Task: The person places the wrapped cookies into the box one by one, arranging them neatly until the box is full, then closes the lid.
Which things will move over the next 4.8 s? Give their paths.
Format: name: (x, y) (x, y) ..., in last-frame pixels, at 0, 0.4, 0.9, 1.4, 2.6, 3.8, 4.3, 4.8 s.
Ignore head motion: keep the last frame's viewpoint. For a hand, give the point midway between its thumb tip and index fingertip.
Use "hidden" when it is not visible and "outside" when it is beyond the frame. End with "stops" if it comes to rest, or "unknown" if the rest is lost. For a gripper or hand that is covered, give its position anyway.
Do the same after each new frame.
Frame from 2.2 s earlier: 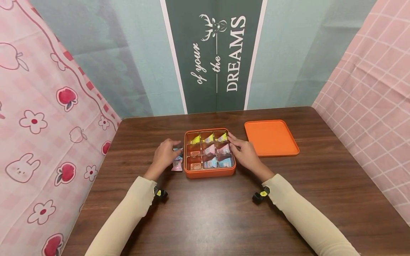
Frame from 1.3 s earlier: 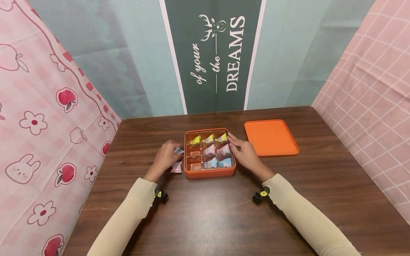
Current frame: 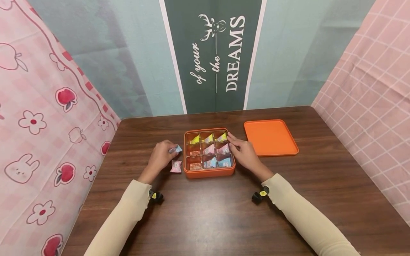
blue wrapped cookie: (176, 149) (176, 148) (179, 151) (182, 153) (191, 156) (194, 159) stops
left hand: (180, 150) (181, 149) (184, 151) (188, 154) (197, 158) (199, 162) (203, 163) (202, 164)

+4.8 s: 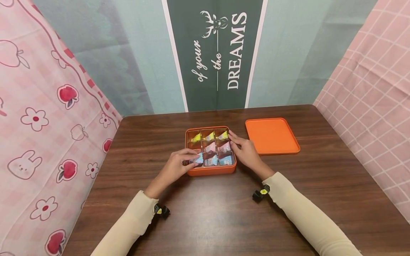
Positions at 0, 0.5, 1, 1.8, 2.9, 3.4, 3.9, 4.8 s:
left hand: (203, 162) (203, 162) (202, 162) (189, 155) (182, 170) (182, 169) (183, 170) (183, 173)

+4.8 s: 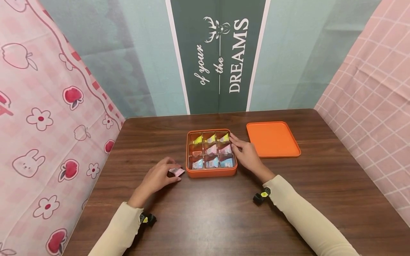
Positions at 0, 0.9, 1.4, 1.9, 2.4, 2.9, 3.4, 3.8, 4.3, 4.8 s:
pink wrapped cookie: (177, 171) (174, 172) (175, 171) (178, 164) (181, 160) (183, 157) (186, 155) (189, 154) (193, 153) (194, 150)
left hand: (184, 175) (182, 173) (182, 173) (186, 165) (188, 160) (190, 157) (193, 155) (197, 154) (200, 153) (201, 151)

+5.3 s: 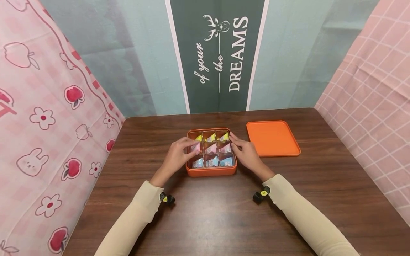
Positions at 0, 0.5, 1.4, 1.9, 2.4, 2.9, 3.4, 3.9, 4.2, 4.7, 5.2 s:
left hand: (202, 148) (203, 147) (203, 147) (203, 147) (204, 148) (203, 149) (203, 149) (209, 139) (225, 133) (239, 125) (247, 131)
right hand: (234, 141) (234, 141) (234, 140) (234, 140) (234, 140) (234, 140) (234, 140) (237, 139) (254, 133) (278, 126) (294, 130)

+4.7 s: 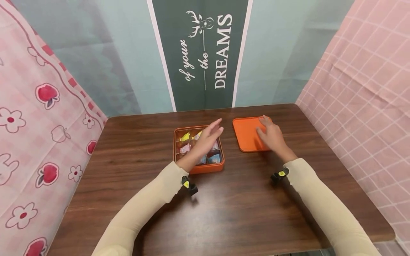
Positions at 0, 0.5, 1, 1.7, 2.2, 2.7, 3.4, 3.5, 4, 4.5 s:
orange square lid: (258, 134) (258, 134) (258, 134) (254, 135) (255, 134) (260, 123) (246, 120) (243, 121) (232, 124) (224, 123)
left hand: (226, 123) (233, 128) (238, 130) (244, 136) (241, 136) (240, 129) (229, 132) (225, 132) (211, 132) (197, 128)
right hand: (263, 123) (278, 126) (281, 131) (280, 134) (283, 130) (290, 119) (280, 112) (277, 113) (263, 123) (255, 128)

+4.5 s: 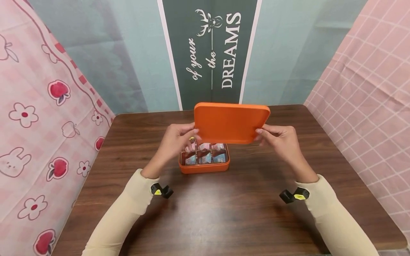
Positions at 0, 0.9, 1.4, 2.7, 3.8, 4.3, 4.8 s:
orange square lid: (231, 123) (206, 142) (204, 143) (203, 145) (203, 147) stops
left hand: (204, 127) (187, 134) (184, 138) (182, 140) (185, 156) (186, 160) (186, 163)
right hand: (262, 129) (238, 141) (231, 141) (226, 143) (227, 142) (228, 135) (226, 130)

